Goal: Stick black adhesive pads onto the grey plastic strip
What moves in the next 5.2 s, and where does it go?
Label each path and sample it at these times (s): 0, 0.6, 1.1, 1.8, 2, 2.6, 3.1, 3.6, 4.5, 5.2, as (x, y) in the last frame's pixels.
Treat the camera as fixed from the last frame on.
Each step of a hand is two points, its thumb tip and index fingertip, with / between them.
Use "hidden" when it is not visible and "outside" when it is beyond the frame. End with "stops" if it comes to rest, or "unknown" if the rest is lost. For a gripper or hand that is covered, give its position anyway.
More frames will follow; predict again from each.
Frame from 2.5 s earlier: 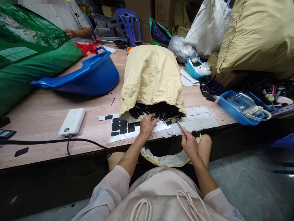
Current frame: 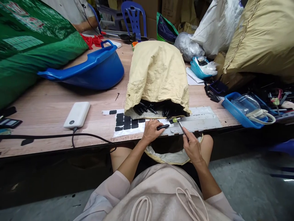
small hammer with yellow-green head: (181, 125) (183, 125) (183, 125) (183, 125) (183, 124) (183, 125) (183, 126) (176, 128) (172, 130) (183, 127)
glossy black plastic piece: (163, 127) (171, 147) hidden hidden hidden hidden hidden hidden hidden hidden
glossy black plastic piece: hidden hidden hidden hidden hidden (168, 117) (162, 125) (163, 125) (162, 125) (174, 147)
left hand: (164, 128)/(164, 126) (170, 149)/(171, 147) (160, 155)/(159, 153) (153, 154)/(152, 155) (167, 146)/(165, 147) (167, 119)/(165, 119) (163, 127)/(162, 124) (164, 126)/(164, 123) (164, 126)/(164, 123) (171, 147)/(173, 143)
right hand: (185, 136)/(182, 127) (187, 134)/(185, 126) (186, 134)/(185, 126) (187, 134)/(185, 126) (187, 134)/(185, 126) (186, 135)/(185, 126) (185, 135)/(184, 127) (178, 137)/(177, 127) (175, 139)/(172, 129) (186, 135)/(185, 128)

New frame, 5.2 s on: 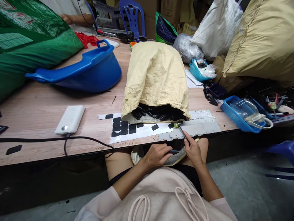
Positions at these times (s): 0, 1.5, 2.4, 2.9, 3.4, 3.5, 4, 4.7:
small hammer with yellow-green head: (181, 130) (180, 131) (180, 130) (180, 131) (181, 132) (177, 134) (172, 135) (181, 132)
glossy black plastic piece: hidden hidden hidden (161, 121) (163, 128) (163, 129) (162, 129) (164, 128)
right hand: (185, 139)/(183, 131) (184, 140)/(182, 131) (184, 140)/(182, 131) (184, 140)/(182, 131) (182, 141)/(180, 132) (179, 143)/(177, 133) (176, 144)/(172, 133) (186, 141)/(183, 133)

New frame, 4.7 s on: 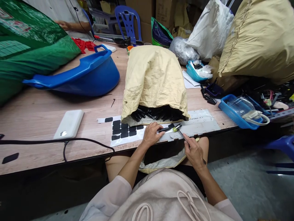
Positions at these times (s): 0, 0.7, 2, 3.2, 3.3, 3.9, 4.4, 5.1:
glossy black plastic piece: hidden hidden (166, 128) (163, 129) (164, 129) (164, 129) (171, 155) hidden
left hand: (162, 131)/(162, 129) (163, 159)/(165, 156) (164, 130)/(164, 128) (163, 130)/(164, 127) (164, 130)/(164, 128) (164, 130)/(164, 128) (168, 157)/(170, 153) (152, 117)/(151, 119)
right hand: (186, 141)/(183, 133) (184, 140)/(182, 132) (183, 140)/(181, 132) (178, 140)/(175, 132) (181, 140)/(179, 131) (188, 139)/(186, 130) (187, 138)/(186, 130) (186, 137)/(184, 129)

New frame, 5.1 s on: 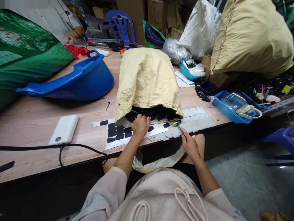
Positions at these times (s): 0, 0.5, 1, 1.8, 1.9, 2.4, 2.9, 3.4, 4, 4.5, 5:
small hammer with yellow-green head: (180, 128) (179, 128) (179, 128) (179, 130) (177, 130) (172, 132) (167, 135) (176, 130) stops
glossy black plastic piece: hidden hidden (142, 119) (162, 129) (161, 129) (161, 128) (159, 130) (162, 129) (166, 153) hidden hidden
glossy black plastic piece: hidden hidden hidden hidden hidden hidden hidden hidden hidden (141, 116) (135, 115)
left hand: (148, 118)/(147, 119) (141, 120)/(140, 121) (142, 121)/(139, 119) (163, 131)/(161, 128) (162, 130)/(161, 128) (161, 129)/(162, 128) (161, 130)/(161, 128) (162, 131)/(161, 128) (165, 154)/(166, 151) (144, 118)/(143, 116) (137, 116)/(134, 113)
right hand: (183, 136)/(181, 127) (182, 136)/(180, 127) (182, 136)/(181, 127) (181, 137)/(179, 129) (180, 138)/(178, 129) (175, 140)/(172, 130) (171, 141)/(166, 132) (181, 136)/(178, 129) stops

